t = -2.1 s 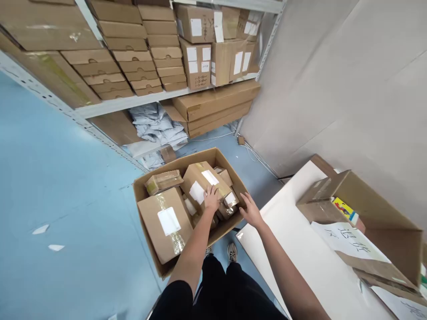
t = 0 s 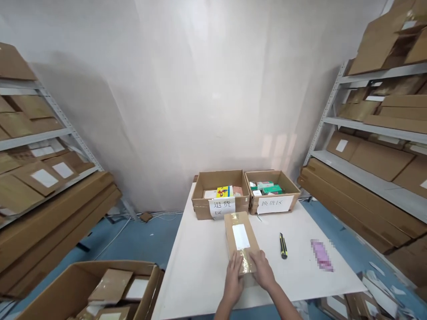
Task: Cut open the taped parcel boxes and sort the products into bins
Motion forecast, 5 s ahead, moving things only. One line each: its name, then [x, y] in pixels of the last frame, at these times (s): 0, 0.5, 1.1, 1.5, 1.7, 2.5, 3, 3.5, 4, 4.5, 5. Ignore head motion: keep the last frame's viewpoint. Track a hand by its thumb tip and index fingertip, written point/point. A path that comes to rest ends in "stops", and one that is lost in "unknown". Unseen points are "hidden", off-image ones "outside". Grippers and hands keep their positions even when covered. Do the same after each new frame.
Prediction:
taped cardboard parcel box with white labels: [242, 240] [239, 228] [239, 226] [239, 233] [240, 234] [239, 238] stops
black and yellow utility knife: [283, 246] [283, 246] [283, 246] [283, 246] [283, 246] [280, 241] [240, 216] [231, 218] [244, 230] [267, 251] [285, 256]
left hand: [240, 282]/[245, 255] [242, 271]/[242, 239] [246, 267]/[245, 238] [247, 266]/[244, 245] [237, 241]/[226, 223] [238, 247]/[220, 226] [243, 246]/[224, 225] [245, 238]/[226, 224] [242, 242]/[226, 224] [240, 242]/[225, 223] [242, 243]/[223, 231]
right hand: [258, 275]/[250, 252] [254, 254]/[248, 239] [258, 250]/[249, 235] [265, 249]/[256, 230] [278, 236]/[274, 224] [278, 244]/[281, 241] [242, 219]/[238, 211] [234, 223]/[230, 217] [246, 236]/[241, 229] [275, 257]/[264, 251] [294, 259]/[281, 256]

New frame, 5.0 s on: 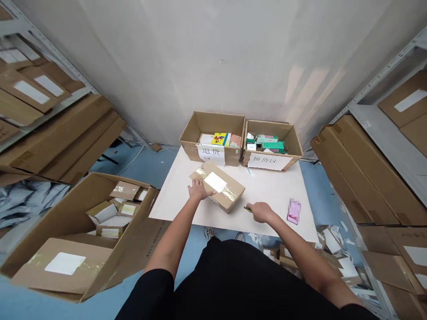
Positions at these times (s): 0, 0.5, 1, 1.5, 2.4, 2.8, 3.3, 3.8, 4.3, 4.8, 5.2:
taped cardboard parcel box with white labels: [218, 186] [223, 188] [224, 188] [222, 186] [223, 186] [223, 186] [223, 188] [216, 183] [211, 187] stops
black and yellow utility knife: [250, 210] [265, 204] [259, 199] [254, 193] [253, 192] [252, 195] [254, 205] [245, 196] [236, 189] [241, 193] [244, 189]
left hand: [216, 191]/[201, 177] [228, 191]/[220, 182] [235, 188]/[232, 179] [234, 188]/[231, 178] [235, 188]/[232, 178] [235, 188]/[232, 178] [234, 188]/[233, 179] [207, 186]/[204, 178] [210, 182]/[213, 175] [214, 192]/[209, 181] [215, 192]/[212, 183]
right hand: [256, 215]/[247, 209] [261, 201]/[264, 197] [256, 190]/[258, 192] [250, 183]/[251, 191] [249, 192]/[251, 195] [248, 199]/[249, 198] [251, 196]/[251, 200] unknown

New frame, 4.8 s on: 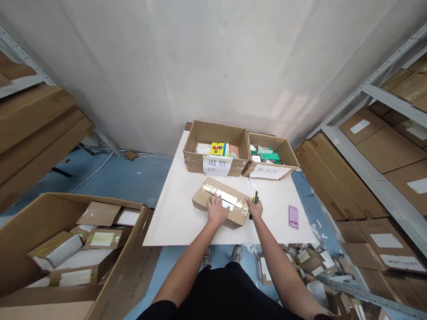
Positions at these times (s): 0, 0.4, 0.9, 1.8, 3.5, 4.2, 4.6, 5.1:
taped cardboard parcel box with white labels: [222, 202] [223, 202] [223, 202] hidden [258, 222] [227, 214] [234, 202] [229, 204]
black and yellow utility knife: [254, 204] [258, 200] [258, 212] [261, 221] [276, 206] [247, 222] [255, 210] [242, 210]
left hand: [229, 205]/[220, 194] [231, 205]/[225, 196] [238, 204]/[236, 193] unknown
right hand: [247, 198]/[253, 202] [254, 195]/[256, 197] [255, 207]/[254, 208] [255, 215]/[256, 217] [274, 200]/[273, 206] [249, 210]/[247, 218] [256, 200]/[253, 203] [240, 198]/[239, 204]

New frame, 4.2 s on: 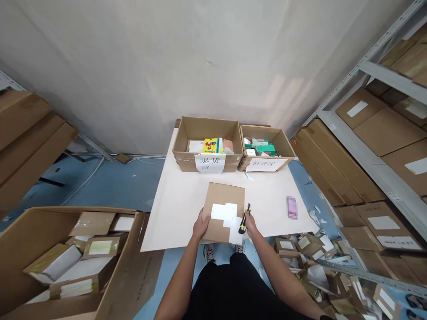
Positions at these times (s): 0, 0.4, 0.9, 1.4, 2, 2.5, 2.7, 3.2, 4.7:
taped cardboard parcel box with white labels: [224, 212] [230, 200] [224, 204] [227, 203] [227, 205] [228, 200] [229, 200] [230, 200] [246, 204]
black and yellow utility knife: [244, 220] [252, 207] [238, 209] [228, 184] [220, 181] [240, 213] [248, 222] [260, 219] [276, 200]
left hand: [209, 214]/[204, 208] [212, 209]/[213, 207] [219, 192]/[216, 182] [220, 192]/[216, 182] [219, 192]/[216, 182] [219, 193]/[215, 182] [220, 193]/[215, 182] [220, 191]/[215, 183] [255, 206]/[248, 194]
right hand: [246, 207]/[245, 214] [252, 197]/[249, 200] [235, 197]/[234, 202] [226, 185]/[224, 178] [222, 189]/[220, 181] [244, 224]/[240, 215] [253, 233]/[246, 222] [267, 230]/[259, 220] [277, 205]/[273, 197]

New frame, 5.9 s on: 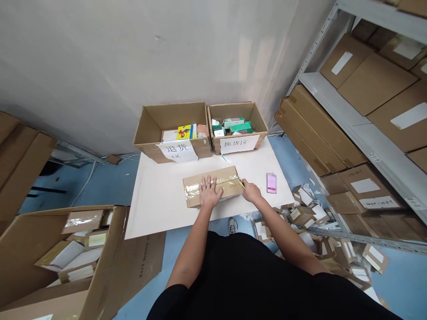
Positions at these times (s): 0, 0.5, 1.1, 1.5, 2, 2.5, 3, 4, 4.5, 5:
taped cardboard parcel box with white labels: [213, 187] [212, 186] [212, 187] [213, 186] [213, 187] [213, 187] [200, 176] [212, 180] [211, 184] [210, 183]
black and yellow utility knife: [244, 185] [246, 189] [241, 183] [243, 185] [242, 184] [245, 189] [227, 164] [238, 184] [240, 168] [243, 176]
left hand: [221, 188]/[215, 177] [221, 188]/[214, 177] [220, 188]/[214, 177] [221, 187]/[214, 177] [220, 188]/[214, 178] [212, 182]/[206, 174] [193, 186]/[185, 181] [210, 173]/[204, 165] [210, 184]/[202, 180] [216, 185]/[211, 175]
right hand: [245, 191]/[242, 184] [248, 196]/[244, 188] [244, 191]/[240, 182] [247, 195]/[243, 186] [246, 194]/[242, 186] [235, 191]/[247, 183] [218, 166]/[229, 160] [229, 187]/[239, 179] [236, 166]/[240, 162] [241, 176]/[237, 171]

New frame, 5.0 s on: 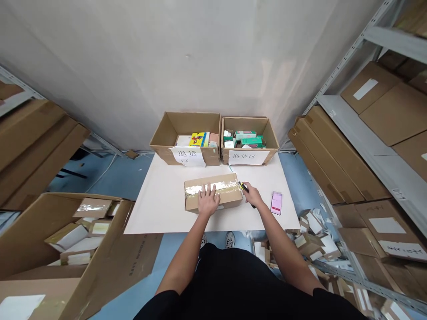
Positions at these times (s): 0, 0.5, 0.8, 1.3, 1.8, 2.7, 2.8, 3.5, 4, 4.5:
black and yellow utility knife: [246, 191] [245, 188] [246, 191] [244, 192] [240, 185] [255, 214] [259, 212] [251, 209] [245, 209] [256, 212]
left hand: [218, 195]/[215, 184] [218, 195]/[215, 185] [219, 195]/[215, 185] [218, 196]/[215, 185] [218, 196]/[215, 185] [218, 195]/[214, 185] [218, 195]/[214, 184] [220, 193]/[216, 185] [227, 189]/[230, 191] [206, 190]/[202, 180]
right hand: [245, 191]/[242, 184] [244, 189]/[241, 183] [243, 191]/[241, 184] [246, 199]/[242, 193] [243, 192]/[239, 186] [253, 210]/[258, 212] [258, 208]/[260, 210] [250, 204]/[250, 205] [244, 206]/[244, 205] [255, 213]/[258, 208]

